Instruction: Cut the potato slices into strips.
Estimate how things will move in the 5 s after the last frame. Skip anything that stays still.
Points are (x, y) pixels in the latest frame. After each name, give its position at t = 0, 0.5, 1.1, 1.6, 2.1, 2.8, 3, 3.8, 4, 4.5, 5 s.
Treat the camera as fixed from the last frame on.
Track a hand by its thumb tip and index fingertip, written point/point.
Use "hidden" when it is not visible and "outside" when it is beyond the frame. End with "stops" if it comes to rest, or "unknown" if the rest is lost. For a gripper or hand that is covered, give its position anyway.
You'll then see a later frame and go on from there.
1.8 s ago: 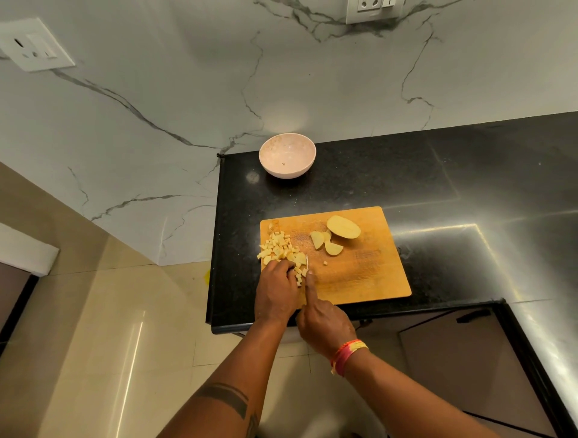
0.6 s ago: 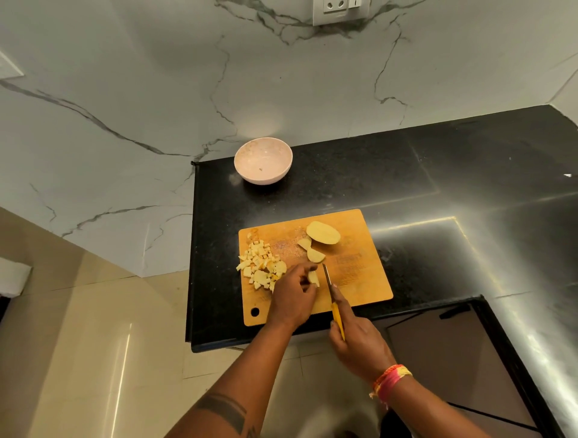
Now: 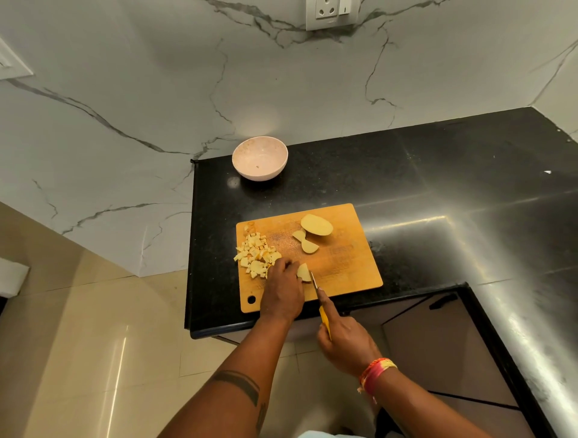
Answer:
yellow-handled knife: (320, 300) (311, 283) (321, 311) (307, 284) (324, 306) (325, 294) (324, 295) (323, 304) (312, 287) (317, 303) (307, 291)
right hand: (322, 325)/(325, 284) (312, 307)/(314, 269) (328, 345)/(326, 300) (310, 309)/(308, 270) (328, 333)/(327, 289) (326, 319)/(327, 279) (327, 319)/(328, 278) (328, 336)/(327, 292) (315, 315)/(313, 273) (323, 335)/(322, 291) (314, 325)/(311, 283)

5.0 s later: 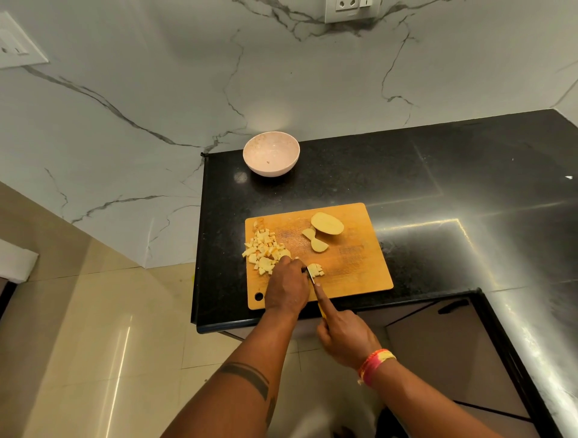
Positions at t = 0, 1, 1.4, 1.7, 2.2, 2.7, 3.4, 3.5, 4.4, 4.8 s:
yellow-handled knife: (316, 291) (301, 272) (344, 275) (348, 275) (346, 291) (339, 294) (328, 281) (329, 285) (326, 283) (338, 310)
wedge-shaped potato slice: (314, 270) (293, 269) hidden hidden hidden hidden hidden hidden hidden hidden
half-moon potato slice: (319, 246) (319, 246) (318, 243) (325, 251) (322, 268) stops
left hand: (304, 268)/(303, 264) (286, 254)/(287, 250) (327, 241)/(311, 233) (326, 251)/(322, 241) (322, 273)/(320, 256) (321, 276)/(319, 260) (320, 272)/(321, 268) (320, 272)/(319, 267) (314, 270)/(318, 267) (315, 269)/(316, 263)
right hand: (322, 325)/(321, 282) (300, 305)/(309, 264) (341, 302)/(349, 260) (345, 302)/(352, 260) (344, 317)/(348, 277) (339, 320)/(342, 279) (328, 307)/(331, 268) (329, 312)/(332, 272) (329, 309)/(328, 269) (344, 339)/(343, 293)

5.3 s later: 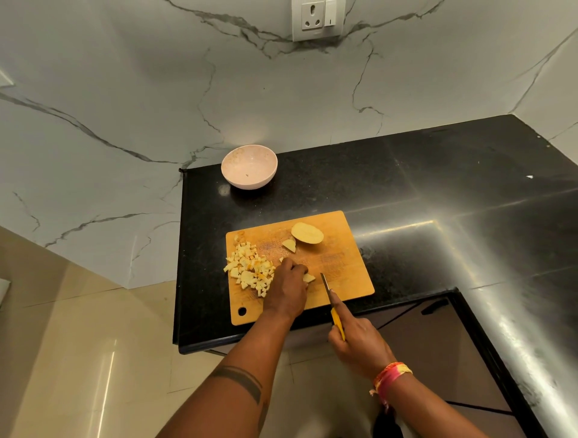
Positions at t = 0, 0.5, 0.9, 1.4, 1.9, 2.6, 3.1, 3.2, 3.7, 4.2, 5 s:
yellow-handled knife: (331, 303) (321, 302) (309, 287) (314, 302) (316, 315) (309, 309) (312, 301) (296, 298) (330, 299) (284, 285) (322, 281)
half-moon potato slice: (308, 278) (302, 279) (301, 277) (299, 279) (301, 279) (302, 279) (297, 278) (282, 278) (282, 280) (276, 275) hidden
left hand: (306, 281)/(304, 265) (300, 280)/(298, 267) (297, 274)/(298, 268) (295, 279)/(295, 268) (296, 278)/(294, 270) (291, 276)/(290, 274) (274, 269)/(277, 262) (267, 270)/(271, 263) (277, 272)/(280, 265) (263, 267)/(266, 261) (290, 254)/(292, 239)
right hand: (334, 329)/(332, 288) (322, 329)/(323, 285) (311, 317)/(311, 276) (318, 332)/(316, 287) (323, 348)/(319, 302) (314, 340)/(310, 296) (310, 330)/(313, 286) (295, 329)/(299, 285) (325, 326)/(334, 284) (284, 314)/(288, 272) (321, 304)/(325, 266)

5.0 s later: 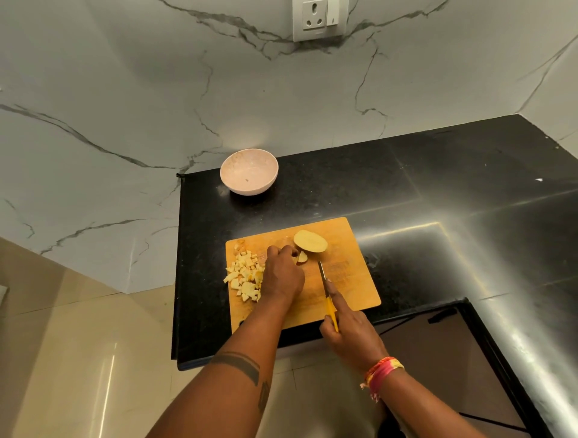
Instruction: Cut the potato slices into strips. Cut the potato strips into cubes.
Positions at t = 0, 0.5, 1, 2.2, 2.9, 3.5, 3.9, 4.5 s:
yellow-handled knife: (327, 294) (332, 311) (321, 304) (330, 329) (338, 315) (322, 311) (325, 319) (315, 305)
triangular potato slice: (295, 254) (314, 291) stops
left hand: (293, 264)/(295, 248) (308, 293)/(306, 280) (310, 291)/(309, 282) (309, 291)/(307, 285) (311, 289)/(310, 272) (306, 287)/(308, 281) (308, 286)/(307, 279) (301, 286)/(303, 282)
right hand: (326, 318)/(329, 278) (331, 337)/(332, 294) (324, 330)/(323, 287) (338, 361)/(333, 312) (340, 342)/(339, 298) (324, 339)/(323, 293) (331, 355)/(329, 307) (319, 334)/(315, 290)

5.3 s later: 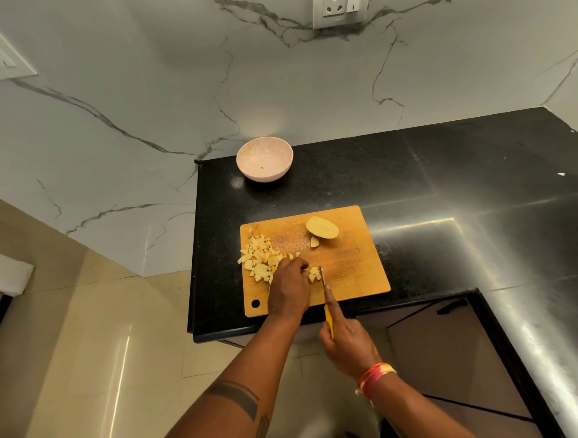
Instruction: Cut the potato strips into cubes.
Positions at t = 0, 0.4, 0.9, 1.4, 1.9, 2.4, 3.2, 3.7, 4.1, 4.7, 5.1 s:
yellow-handled knife: (326, 299) (315, 285) (346, 280) (347, 299) (337, 291) (336, 287) (357, 306) (351, 289) (344, 295) (336, 287) (340, 292)
small potato end slice: (314, 242) (314, 242) (318, 242) (328, 265) (327, 271) (328, 271) (330, 268) (333, 269) (331, 270) stops
left hand: (302, 268)/(304, 260) (295, 254)/(297, 248) (318, 244)/(311, 235) (324, 265)/(322, 259) (327, 267)/(326, 269) (324, 266)/(328, 268) (337, 267)/(325, 263) (330, 267)/(324, 257) (327, 269)/(330, 260) (322, 268)/(321, 262) (324, 267)/(322, 263)
right hand: (320, 328)/(327, 285) (315, 314)/(322, 272) (344, 307)/(350, 266) (345, 325)/(348, 283) (335, 315)/(341, 274) (335, 311)/(337, 271) (360, 335)/(359, 291) (350, 314)/(354, 274) (345, 320)/(343, 279) (340, 311)/(337, 271) (346, 316)/(340, 275)

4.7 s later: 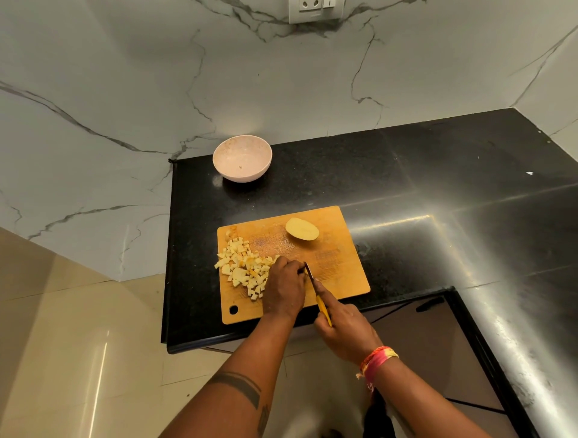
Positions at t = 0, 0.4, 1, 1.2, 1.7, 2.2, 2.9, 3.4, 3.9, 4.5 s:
yellow-handled knife: (316, 291) (320, 296) (314, 291) (315, 295) (317, 297) (309, 278) (339, 272) (335, 289) (325, 268) (340, 293)
potato half: (302, 229) (302, 229) (302, 229) (302, 229) (302, 229) (302, 229) (309, 251) (312, 265) stops
left hand: (302, 271)/(301, 265) (304, 270)/(303, 266) (299, 272)/(299, 269) (299, 269)/(299, 268) (287, 269)/(290, 264) (282, 246)/(285, 238) (310, 254)/(312, 245) (315, 267)/(317, 250) (314, 262)/(319, 255) (317, 264)/(318, 250)
right hand: (320, 315)/(316, 274) (326, 319)/(320, 278) (319, 316)/(311, 275) (322, 319)/(313, 277) (313, 326)/(319, 281) (309, 304)/(314, 264) (339, 297)/(340, 259) (332, 314)/(336, 273) (325, 288)/(327, 252) (341, 317)/(344, 275)

